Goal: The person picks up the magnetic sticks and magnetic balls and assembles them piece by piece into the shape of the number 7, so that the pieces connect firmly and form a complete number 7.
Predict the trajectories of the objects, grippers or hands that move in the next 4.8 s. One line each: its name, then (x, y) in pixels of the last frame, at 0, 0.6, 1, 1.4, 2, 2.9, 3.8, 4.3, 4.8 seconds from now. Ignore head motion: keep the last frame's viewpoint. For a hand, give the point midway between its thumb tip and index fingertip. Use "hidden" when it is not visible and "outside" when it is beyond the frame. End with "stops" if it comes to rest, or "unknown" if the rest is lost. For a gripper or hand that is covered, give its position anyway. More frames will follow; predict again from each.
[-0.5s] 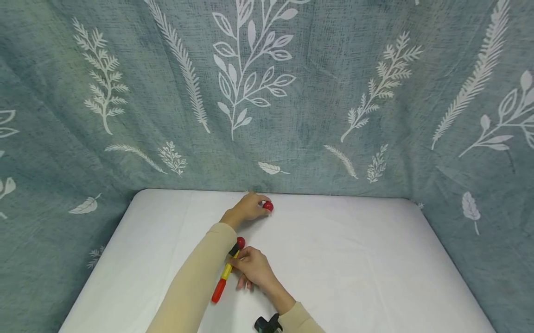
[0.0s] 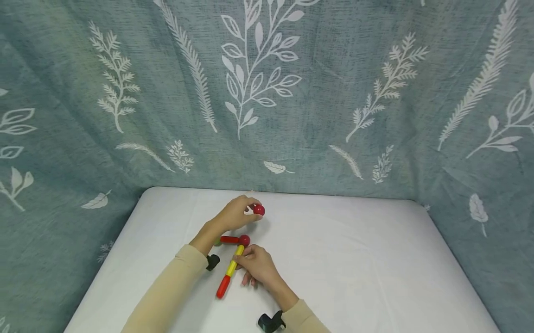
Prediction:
red magnetic ball: (259, 211) (236, 240) (215, 260) (209, 277) (209, 300) (213, 302) (213, 305) (213, 305) (224, 302)
left hand: (268, 210) (247, 238) (227, 258) (221, 275) (220, 298) (222, 300) (224, 258) (227, 232) (234, 233)

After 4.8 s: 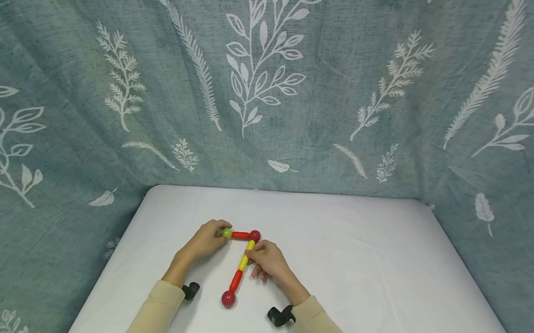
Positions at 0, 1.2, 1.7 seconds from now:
red magnetic ball: (229, 299) (278, 281) (273, 279)
7-shaped magnetic stick and ball assembly: (249, 251) (291, 239) (289, 238)
left hand: (238, 231) (278, 220) (277, 220)
right hand: (256, 249) (297, 237) (295, 236)

